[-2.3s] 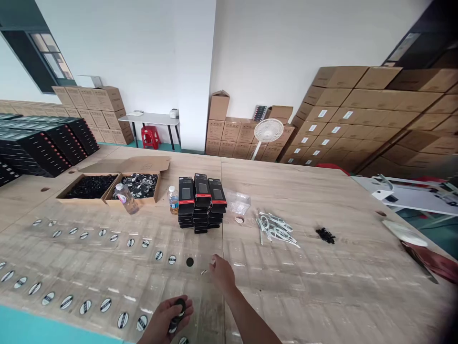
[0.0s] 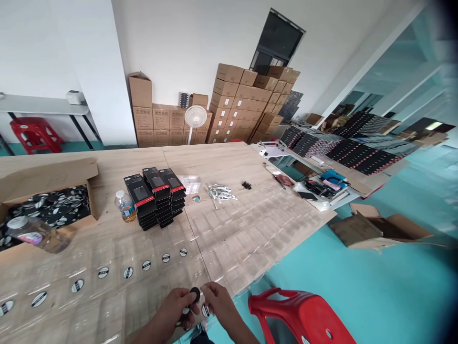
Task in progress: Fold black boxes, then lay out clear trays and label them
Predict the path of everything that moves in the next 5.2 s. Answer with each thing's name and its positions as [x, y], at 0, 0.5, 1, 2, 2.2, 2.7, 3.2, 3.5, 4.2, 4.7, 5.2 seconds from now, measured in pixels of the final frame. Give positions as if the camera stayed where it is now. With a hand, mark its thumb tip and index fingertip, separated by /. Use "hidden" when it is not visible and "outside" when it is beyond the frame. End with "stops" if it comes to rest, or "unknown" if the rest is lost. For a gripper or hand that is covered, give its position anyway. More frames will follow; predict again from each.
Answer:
stack of round black-and-white label discs: [189, 306] [183, 306] [191, 298] [215, 264] [211, 262] [198, 263] [200, 259] [207, 260] [209, 263] [204, 268] [212, 261]
round label disc: hidden hidden hidden [204, 260] [202, 258] [195, 254] [200, 246] stops
round label disc: hidden hidden hidden hidden hidden hidden [196, 254] [207, 242] [208, 241] [206, 240] [210, 239]
round label disc: [195, 293] [222, 284] stops
left hand: [198, 288]/[195, 300] [192, 299]/[193, 290] [201, 284]/[200, 284] [220, 253]/[217, 253] [216, 253]/[214, 254] [203, 251]/[200, 258] [203, 249]/[202, 256] [211, 247]/[210, 252] [213, 250]/[212, 258] [207, 255]/[208, 264] [215, 250]/[215, 258]
right hand: [203, 286]/[201, 296] [226, 286]/[226, 290] [208, 280]/[207, 284] [212, 255]/[207, 254] [209, 253]/[206, 253] [201, 249]/[201, 253] unknown

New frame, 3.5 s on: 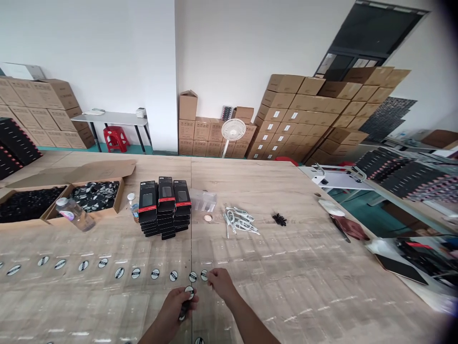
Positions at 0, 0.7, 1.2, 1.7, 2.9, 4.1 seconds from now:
stack of round black-and-white label discs: [186, 302] [187, 307] [178, 311] [190, 306] outside [234, 325]
round label disc: hidden hidden hidden [193, 294] [235, 337] outside
left hand: [195, 287]/[195, 292] [195, 292]/[195, 303] [185, 295]/[186, 307] [196, 293]/[196, 304] [224, 343]/outside [240, 309]/[238, 312]
right hand: [207, 273]/[207, 282] [209, 282]/[209, 275] [210, 272]/[208, 269] [206, 280]/[204, 287] [243, 339]/outside [236, 266]/[240, 273]

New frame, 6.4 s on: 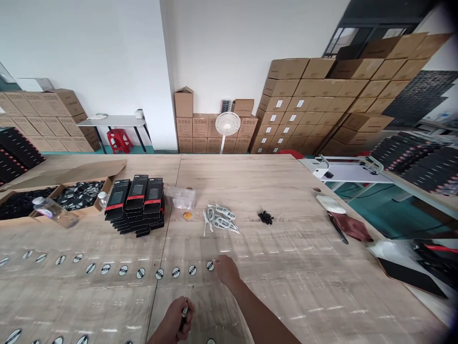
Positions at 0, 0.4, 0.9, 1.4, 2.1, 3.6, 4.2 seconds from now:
stack of round black-and-white label discs: [184, 314] [200, 325] [208, 331] [211, 319] [204, 302] [217, 337] outside
round label disc: hidden hidden [209, 316] [214, 306] [229, 263] stops
round label disc: hidden hidden hidden hidden [208, 299] outside hidden
left hand: [191, 298]/[193, 309] [211, 307]/[214, 323] [216, 325]/[219, 334] [222, 310]/[214, 324] [211, 297]/[204, 304] [227, 330]/[228, 325] outside
right hand: [212, 260]/[213, 266] [204, 304]/[204, 309] [216, 314]/[216, 313] [218, 305]/[220, 307] [227, 269]/[227, 274] [267, 340]/[263, 343] outside

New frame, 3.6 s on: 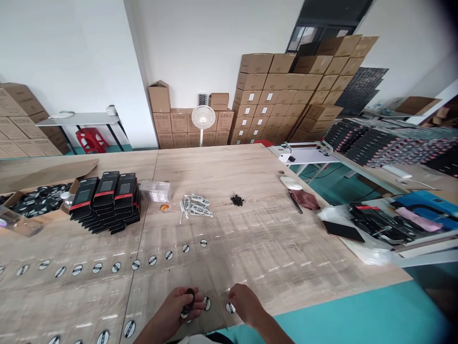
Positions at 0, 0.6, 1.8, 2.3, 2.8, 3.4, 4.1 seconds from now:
stack of round black-and-white label discs: [188, 302] [203, 310] [220, 276] [236, 272] [229, 279] [215, 292] [236, 277]
round label disc: hidden [206, 302] [228, 250] [227, 246] [227, 246] [224, 245] [224, 248]
round label disc: hidden hidden [218, 269] [240, 263] [237, 245] stops
left hand: [196, 295]/[198, 291] [216, 307]/[212, 313] [223, 265]/[223, 268] [241, 261]/[240, 266] [229, 267]/[230, 270] [214, 277]/[218, 281] [237, 267]/[237, 278]
right hand: [232, 297]/[229, 300] [213, 303]/[213, 305] [229, 250]/[227, 255] [239, 258]/[242, 264] [240, 244]/[239, 247] [224, 244]/[222, 244] [233, 265]/[237, 271]

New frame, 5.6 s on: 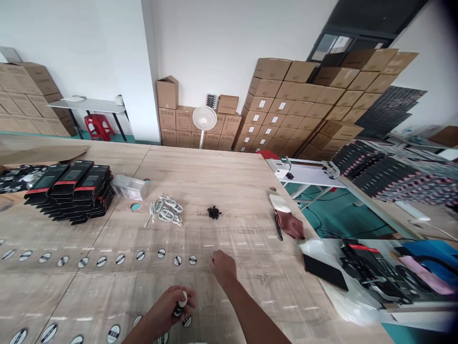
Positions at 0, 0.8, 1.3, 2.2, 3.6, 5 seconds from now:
stack of round black-and-white label discs: [180, 305] [191, 300] [193, 306] [205, 318] [210, 268] [246, 290]
round label disc: hidden hidden hidden hidden [216, 264] [225, 259]
round label disc: hidden [200, 296] [210, 322] hidden [215, 306] hidden
round label disc: hidden hidden [196, 299] [232, 318] stops
left hand: [190, 296]/[193, 294] [203, 295]/[200, 300] [205, 298]/[202, 304] [219, 308]/[217, 314] [218, 256]/[217, 263] [253, 274]/[251, 279]
right hand: [211, 260]/[211, 263] [203, 291]/[204, 297] [213, 310]/[213, 317] [236, 309]/[233, 318] [223, 258]/[217, 260] [253, 266]/[253, 275]

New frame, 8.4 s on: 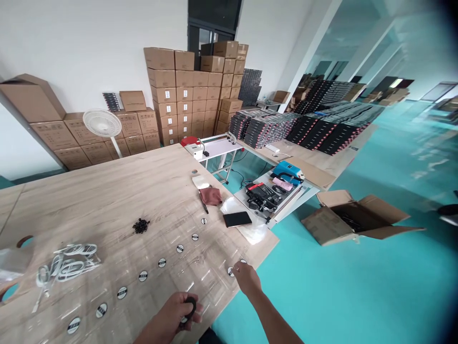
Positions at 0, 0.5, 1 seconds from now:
stack of round black-and-white label discs: [188, 310] [188, 301] [182, 300]
round label disc: [190, 304] [201, 284] [211, 284]
left hand: [197, 303]/[198, 298] [195, 290]/[191, 305] [189, 288]/[186, 300]
right hand: [236, 266]/[233, 270] [206, 281]/[205, 292] [211, 276]/[212, 287]

